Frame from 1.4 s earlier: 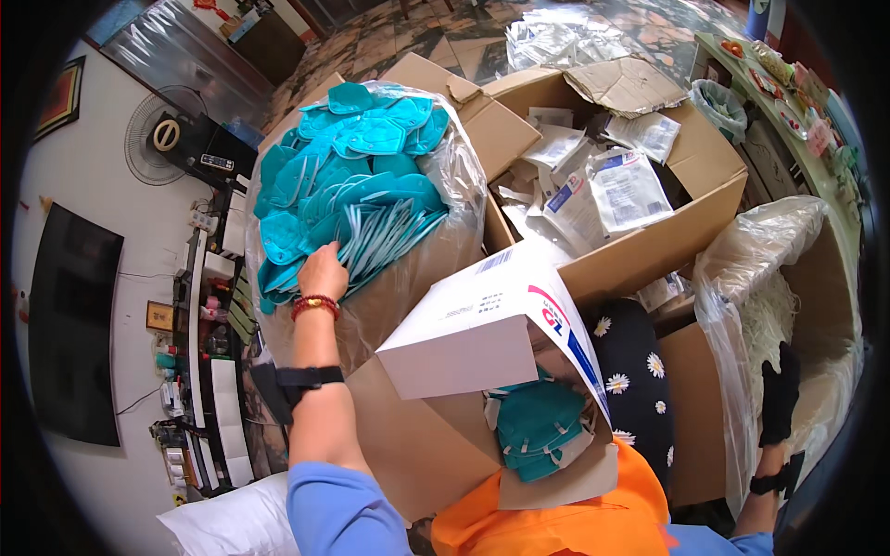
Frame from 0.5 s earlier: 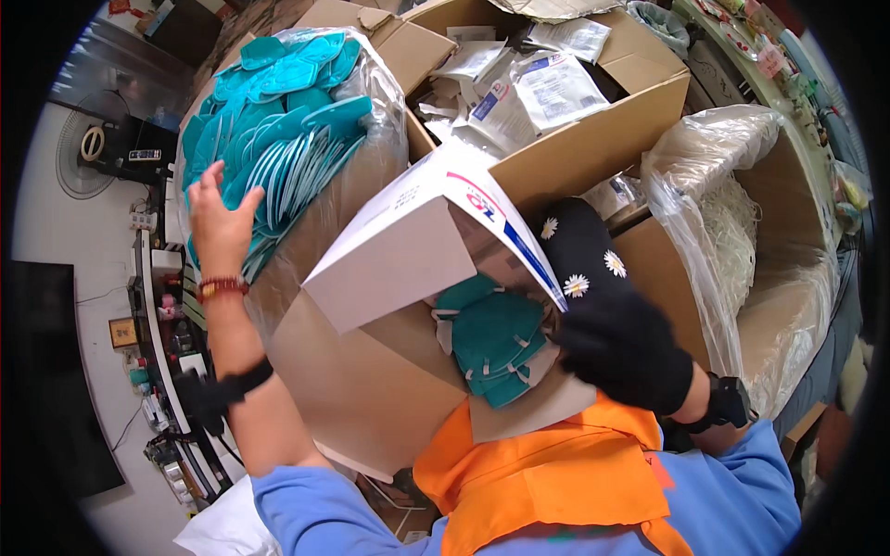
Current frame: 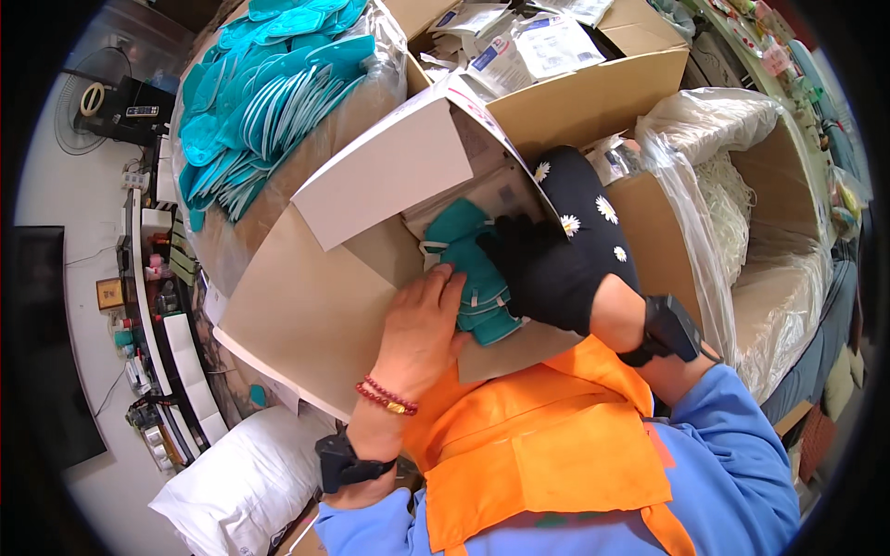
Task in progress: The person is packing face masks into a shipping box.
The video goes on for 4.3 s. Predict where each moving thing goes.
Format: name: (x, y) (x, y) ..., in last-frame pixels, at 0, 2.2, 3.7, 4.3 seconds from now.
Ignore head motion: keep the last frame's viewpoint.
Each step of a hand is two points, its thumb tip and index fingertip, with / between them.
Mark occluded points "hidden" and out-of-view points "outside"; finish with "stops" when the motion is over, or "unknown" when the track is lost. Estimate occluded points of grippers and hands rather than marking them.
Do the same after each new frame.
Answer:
stack of teal face masks with white straps: (483, 285) (518, 245) (505, 299) (567, 253)
left hand: (462, 331)/(464, 278) (278, 344)/(273, 318) (471, 308)/(458, 282) (366, 336)/(369, 319)
right hand: (512, 282)/(493, 239) (483, 356)/(469, 335) (537, 305)/(519, 270) (591, 259)/(574, 232)

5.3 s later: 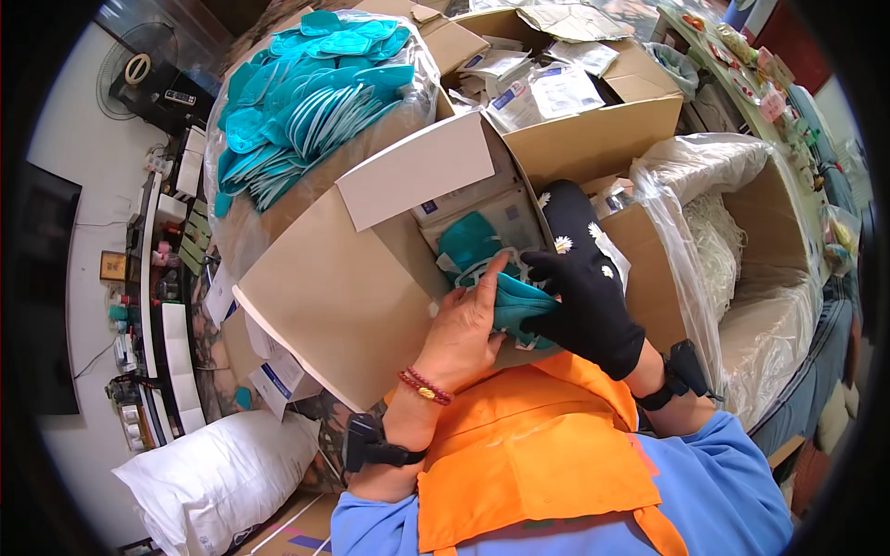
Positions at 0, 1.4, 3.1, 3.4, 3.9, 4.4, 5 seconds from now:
stack of teal face masks with white straps: (520, 306) (656, 240) (667, 251) (656, 228) (675, 270) (604, 375) (599, 366)
left hand: (508, 337)/(505, 258) (497, 311)/(503, 317) (475, 296)/(489, 320) (620, 296)/(604, 258) (569, 306)/(571, 304) (576, 305)/(568, 298) (569, 367)/(568, 364)
right hand: (534, 319)/(534, 269) (672, 235)/(647, 203) (652, 237)/(662, 229) (641, 210)/(648, 216) (710, 226)/(657, 220) (612, 380)/(562, 323) (590, 391)/(576, 348)

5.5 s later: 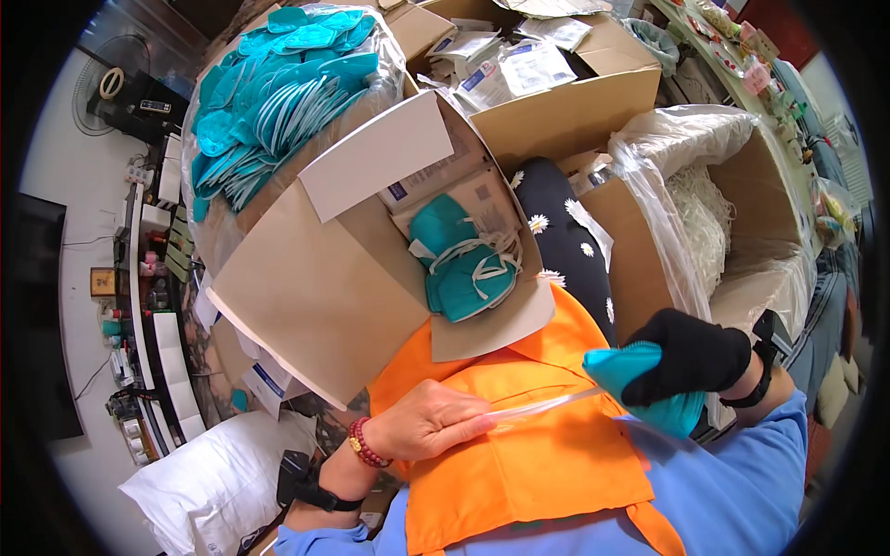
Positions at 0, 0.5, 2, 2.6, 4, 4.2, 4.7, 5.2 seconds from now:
stack of teal face masks with white straps: (642, 385) (573, 318) (775, 233) (624, 270) (507, 286) (538, 291) (557, 300) (517, 321)
left hand: (491, 422)/(478, 431) (548, 339)/(553, 334) (204, 346)/(217, 359) (300, 327)/(305, 320) (483, 279)/(475, 251) (517, 281)/(510, 268) (406, 251)/(378, 227) (530, 242)/(499, 274)
right hand: (621, 391)/(619, 366) (550, 312)/(546, 295) (778, 216)/(758, 194) (639, 291)/(632, 214) (653, 202)/(651, 181) (566, 276)/(561, 213) (544, 281)/(551, 257) (547, 289)/(542, 273)

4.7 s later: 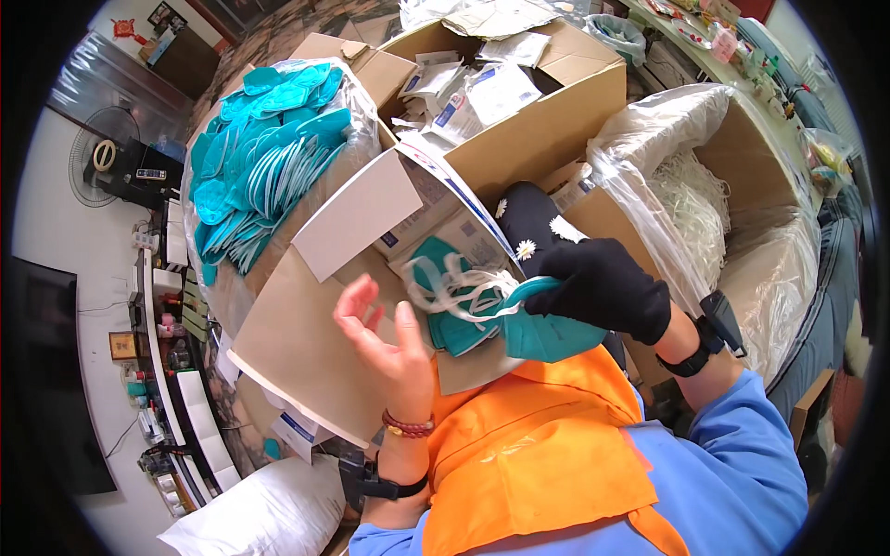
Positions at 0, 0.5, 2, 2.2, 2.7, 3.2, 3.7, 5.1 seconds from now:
stack of teal face masks with white straps: (549, 324) (513, 350) (516, 350) (511, 356) (507, 356) (516, 339) (485, 341) (462, 333)
left hand: (399, 300)/(371, 281) (513, 275)/(490, 307) (511, 285)/(493, 306) (511, 294)/(490, 314) (500, 283)/(490, 306) (500, 267)/(492, 291) (457, 258)/(454, 294) (435, 251)/(441, 291)
right hand: (534, 308)/(538, 284) (538, 315)/(532, 300) (517, 303)/(523, 299) (535, 318)/(534, 318) (550, 383)/(558, 381) (553, 295)/(552, 290) (539, 316)/(530, 297) (517, 334)/(503, 333)

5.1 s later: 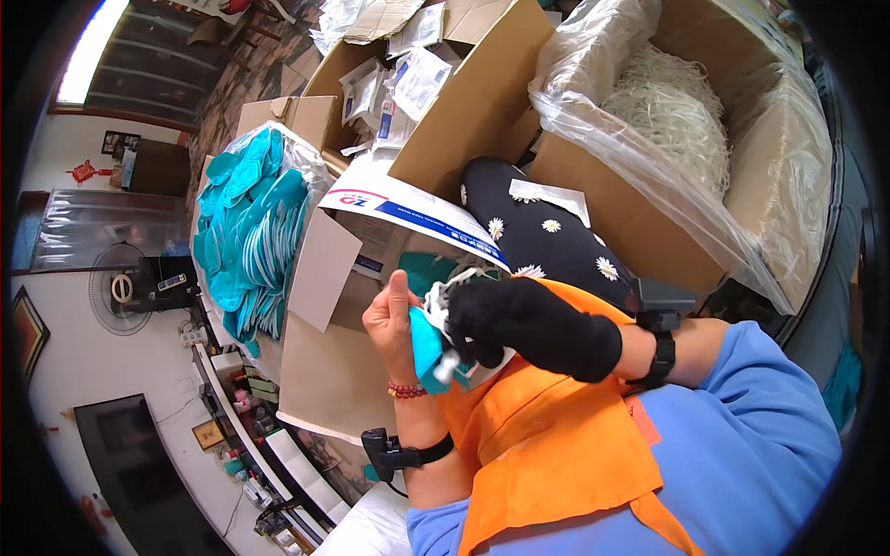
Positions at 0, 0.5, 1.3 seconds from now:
stack of teal face masks with white straps: (435, 347) (426, 330) (449, 325)
left hand: (395, 276)/(419, 307) (361, 282)/(394, 307) (378, 281)/(404, 288)
right hand: (469, 341)/(457, 343) (464, 356)/(482, 312) (459, 283)/(459, 280)

